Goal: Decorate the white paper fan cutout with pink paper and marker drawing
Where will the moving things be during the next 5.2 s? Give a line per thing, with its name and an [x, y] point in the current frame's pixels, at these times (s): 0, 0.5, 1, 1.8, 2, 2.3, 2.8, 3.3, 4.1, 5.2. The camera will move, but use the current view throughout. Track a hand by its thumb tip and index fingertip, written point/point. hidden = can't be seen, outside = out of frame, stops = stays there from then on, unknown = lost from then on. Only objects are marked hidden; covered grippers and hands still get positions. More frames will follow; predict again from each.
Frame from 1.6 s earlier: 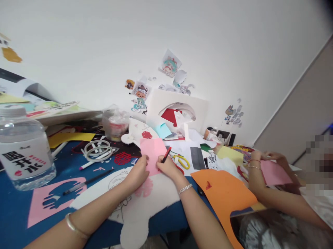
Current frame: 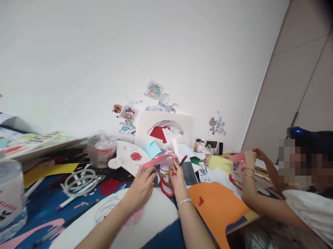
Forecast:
folded pink paper sheet: [158, 162] [165, 164] [166, 163] [145, 154] [138, 161] stops
red and black pen: [181, 163] [179, 166] [177, 168] [170, 162] [162, 167] [154, 173] [141, 193] [140, 194] stops
left hand: [150, 183]/[157, 177] [147, 185]/[151, 173] [147, 170]/[140, 167] [135, 170]/[131, 160] [130, 170]/[129, 164] [129, 170]/[132, 171] [135, 187]/[140, 186] [135, 187]/[139, 187] [123, 229]/[131, 211] unknown
right hand: [174, 161]/[176, 159] [178, 162]/[181, 162] [177, 163]/[180, 166] [165, 164]/[166, 160] [162, 169]/[162, 165] [159, 174]/[156, 173] [142, 182]/[141, 183] [141, 183]/[140, 184] [143, 213]/[141, 207] [130, 220]/[128, 200]

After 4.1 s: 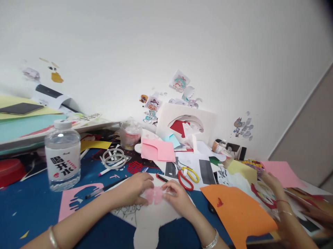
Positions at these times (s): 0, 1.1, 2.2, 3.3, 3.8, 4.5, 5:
right hand: [163, 195]/[162, 190] [153, 199]/[151, 181] [154, 197]/[153, 181] [157, 197]/[154, 181] [154, 197]/[154, 181] stops

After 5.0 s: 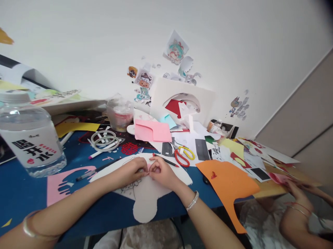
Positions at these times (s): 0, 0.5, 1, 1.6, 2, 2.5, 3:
left hand: [148, 173]/[146, 175] [148, 171]/[146, 175] [147, 176]/[147, 180] [148, 176]/[149, 180] [149, 174]/[148, 179] [146, 177]/[148, 181] [144, 182]/[148, 185]
right hand: [149, 175]/[149, 161] [150, 174]/[150, 161] [157, 175]/[151, 163] [157, 175]/[151, 164] [151, 176]/[149, 163] [148, 178]/[148, 163] [149, 180]/[147, 163]

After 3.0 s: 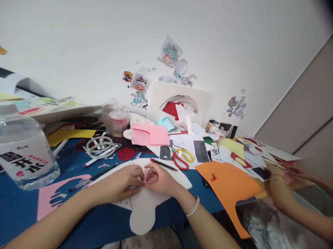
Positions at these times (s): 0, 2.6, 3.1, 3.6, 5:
left hand: [141, 189]/[146, 192] [135, 191]/[142, 192] [134, 190]/[141, 194] [132, 196]/[154, 186] [147, 182]/[146, 185]
right hand: [147, 187]/[144, 168] [149, 183]/[144, 168] [151, 178]/[148, 165] [153, 171]/[153, 161] [153, 170]/[153, 169]

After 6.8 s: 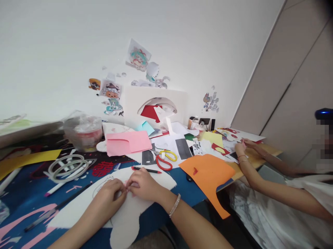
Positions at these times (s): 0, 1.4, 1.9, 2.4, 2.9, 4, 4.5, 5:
left hand: [125, 190]/[124, 196] [124, 192]/[124, 198] [126, 192]/[126, 198] [123, 202]/[129, 196] [128, 211]/[131, 194] [113, 229]/[114, 201] unknown
right hand: [128, 189]/[127, 190] [128, 193]/[127, 194] [130, 192]/[127, 193] [136, 187]/[126, 190] [137, 186]/[126, 190] [149, 175]/[140, 170] [143, 180]/[136, 175] [136, 193]/[129, 187]

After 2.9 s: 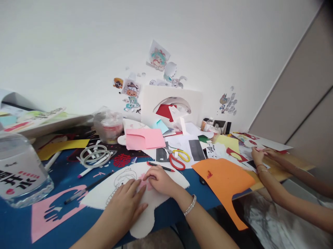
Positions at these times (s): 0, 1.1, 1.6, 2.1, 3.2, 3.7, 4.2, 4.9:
thin white tape roll: [95, 155] [95, 155] [95, 155] [95, 155] [97, 154] [128, 146] [127, 150] [125, 150]
left hand: [143, 201]/[146, 186] [131, 215]/[133, 190] unknown
right hand: [152, 179]/[143, 182] [164, 170]/[155, 165] [159, 175]/[152, 169] [152, 186]/[146, 179] [152, 143]/[149, 141] [132, 152]/[131, 150] [136, 152]/[135, 151] [136, 153]/[135, 153]

